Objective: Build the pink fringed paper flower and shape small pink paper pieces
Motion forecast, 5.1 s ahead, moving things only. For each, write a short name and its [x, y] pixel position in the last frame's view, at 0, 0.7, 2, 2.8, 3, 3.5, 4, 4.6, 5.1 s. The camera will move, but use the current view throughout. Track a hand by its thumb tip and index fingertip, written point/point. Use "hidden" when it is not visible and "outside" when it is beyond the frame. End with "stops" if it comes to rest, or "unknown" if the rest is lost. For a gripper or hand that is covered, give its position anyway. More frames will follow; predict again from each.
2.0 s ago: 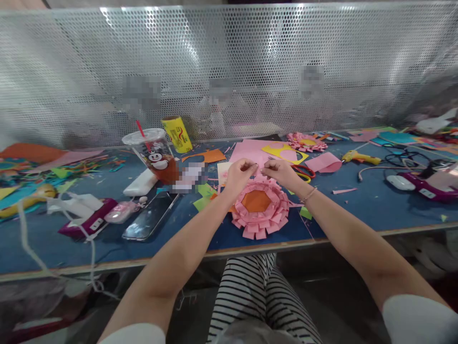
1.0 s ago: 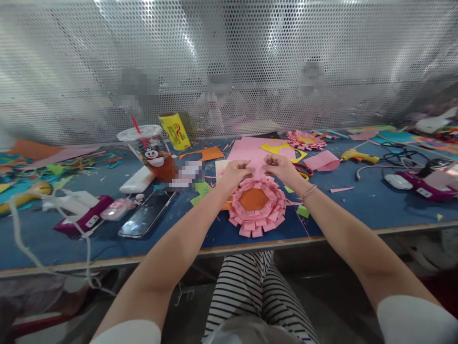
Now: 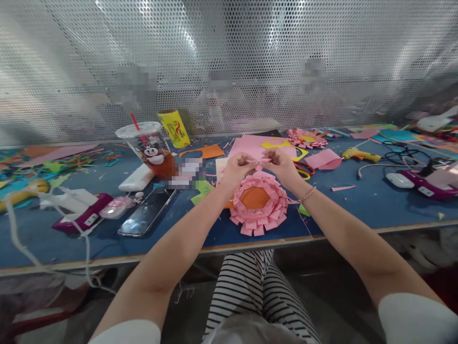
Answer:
left hand: [259, 164]/[253, 160] [258, 161]/[253, 159] [260, 165]/[256, 162] [255, 161]/[253, 160] [254, 159]/[252, 159] [258, 163]/[256, 162] [253, 156]/[253, 160] [253, 156]/[253, 162] [257, 160]/[258, 162]
right hand: [262, 163]/[263, 156] [259, 164]/[261, 158] [261, 162]/[261, 162] [261, 163]/[260, 161] [259, 164]/[259, 162] [258, 164]/[260, 164] [263, 161]/[260, 153] [259, 170]/[252, 161] [263, 161]/[256, 161]

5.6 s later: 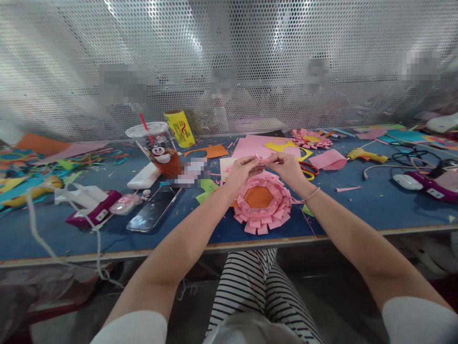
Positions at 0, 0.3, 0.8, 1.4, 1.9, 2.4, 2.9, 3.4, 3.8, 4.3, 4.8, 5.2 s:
left hand: [262, 160]/[262, 161] [260, 168]/[261, 162] [257, 164]/[255, 160] [260, 162]/[257, 160] [263, 164]/[256, 157] [265, 167]/[256, 158] [264, 166]/[256, 158] [263, 168]/[257, 160] [265, 169]/[261, 163] [266, 165]/[263, 165] [258, 159]/[254, 160] [259, 166]/[260, 162]
right hand: [264, 163]/[266, 164] [267, 162]/[270, 162] [266, 165]/[268, 161] [268, 161]/[266, 160] [266, 164]/[266, 155] [265, 164]/[265, 157] [266, 163]/[265, 157] [265, 164]/[264, 158] [265, 163]/[264, 163] [265, 163]/[264, 163] [271, 159]/[267, 153] [266, 164]/[267, 160]

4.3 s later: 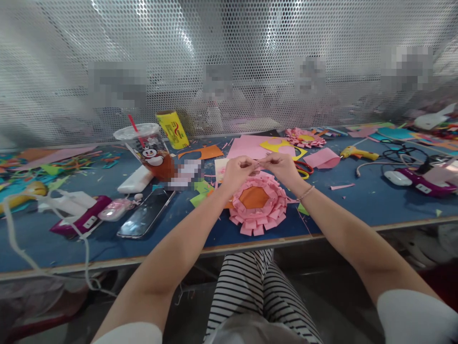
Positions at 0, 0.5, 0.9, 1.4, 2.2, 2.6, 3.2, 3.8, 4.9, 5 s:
left hand: [261, 166]/[257, 166] [253, 160]/[249, 160] [254, 167]/[255, 163] [259, 165]/[259, 164] [254, 162]/[249, 160] stops
right hand: [260, 164]/[258, 164] [265, 159]/[262, 153] [260, 165]/[261, 160] [263, 161]/[262, 158] [262, 164]/[267, 162] [264, 163]/[265, 159] [260, 164]/[259, 161] stops

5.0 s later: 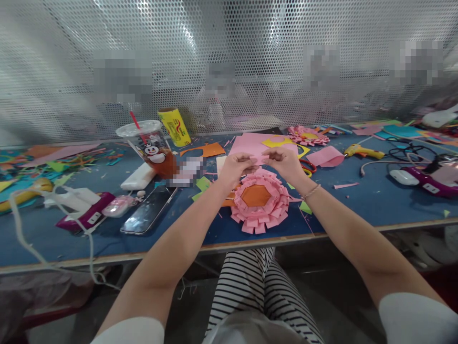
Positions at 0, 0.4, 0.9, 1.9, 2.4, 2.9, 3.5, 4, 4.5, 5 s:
small pink paper piece: [260, 160] [260, 159] [260, 161] [261, 161] [255, 159] [257, 162] [257, 162] [252, 159] stops
yellow-handled scissors: [303, 169] [303, 169] [303, 169] [303, 169] [303, 169] [303, 169] [303, 169] [288, 164] [289, 163] [283, 163]
left hand: [258, 161]/[254, 157] [258, 160]/[254, 158] [262, 163]/[259, 162] [258, 163]/[256, 166] [255, 155]/[253, 158] [256, 158]/[250, 154] [255, 157]/[249, 154] [252, 155]/[246, 161] [250, 154]/[244, 157] [248, 153]/[243, 156]
right hand: [263, 161]/[263, 155] [263, 161]/[263, 155] [261, 162]/[259, 162] [267, 156]/[261, 153] [262, 164]/[257, 158] [262, 161]/[264, 162] [260, 163]/[264, 163] [283, 160]/[287, 160] [293, 170]/[299, 169] unknown

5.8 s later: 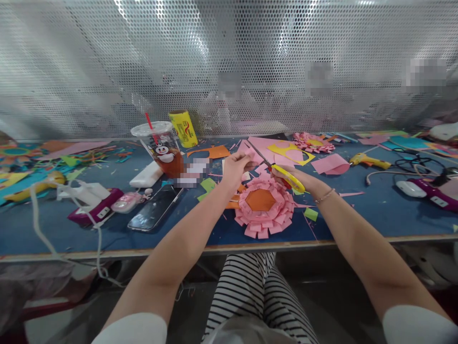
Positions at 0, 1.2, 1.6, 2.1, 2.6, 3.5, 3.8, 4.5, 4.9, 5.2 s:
small pink paper piece: [255, 159] [260, 163] [260, 163] [260, 163] [260, 165] [263, 167] [264, 168] [265, 167] [268, 165] [269, 162]
yellow-handled scissors: [274, 168] [275, 168] [274, 168] [280, 158] [300, 167] [311, 174] stops
left hand: [256, 154]/[249, 160] [258, 158]/[251, 162] [257, 157]/[251, 161] [257, 159]/[252, 161] [259, 159]/[254, 161] [264, 165]/[262, 163] [264, 170]/[262, 161] [263, 167]/[255, 167] [263, 168]/[263, 163] [262, 168]/[265, 161]
right hand: [273, 173]/[274, 178] [272, 169]/[278, 178] [272, 172]/[277, 178] [276, 160]/[279, 169] [298, 163]/[304, 158] [265, 171]/[269, 172] [266, 169]/[274, 166] [270, 166]/[272, 161] [274, 164]/[272, 161] [280, 161]/[273, 160]

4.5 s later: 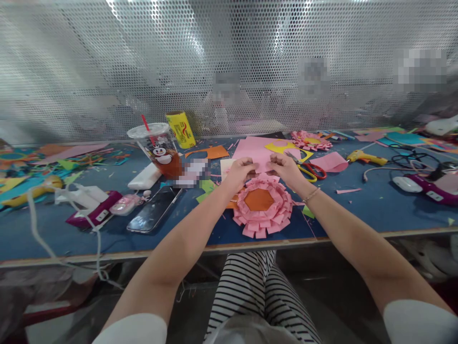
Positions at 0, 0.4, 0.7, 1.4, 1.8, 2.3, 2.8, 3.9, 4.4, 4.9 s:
left hand: [261, 166]/[253, 166] [261, 167]/[261, 163] [260, 167]/[263, 160] [262, 165]/[257, 157] [263, 166]/[256, 159] [264, 166]/[258, 160] [265, 166]/[261, 161] [263, 163]/[256, 159] [264, 165]/[257, 161] [268, 167]/[261, 161]
right hand: [267, 165]/[270, 161] [272, 163]/[270, 160] [277, 160]/[270, 159] [272, 165]/[267, 161] [270, 166]/[268, 162] [269, 168]/[272, 166] stops

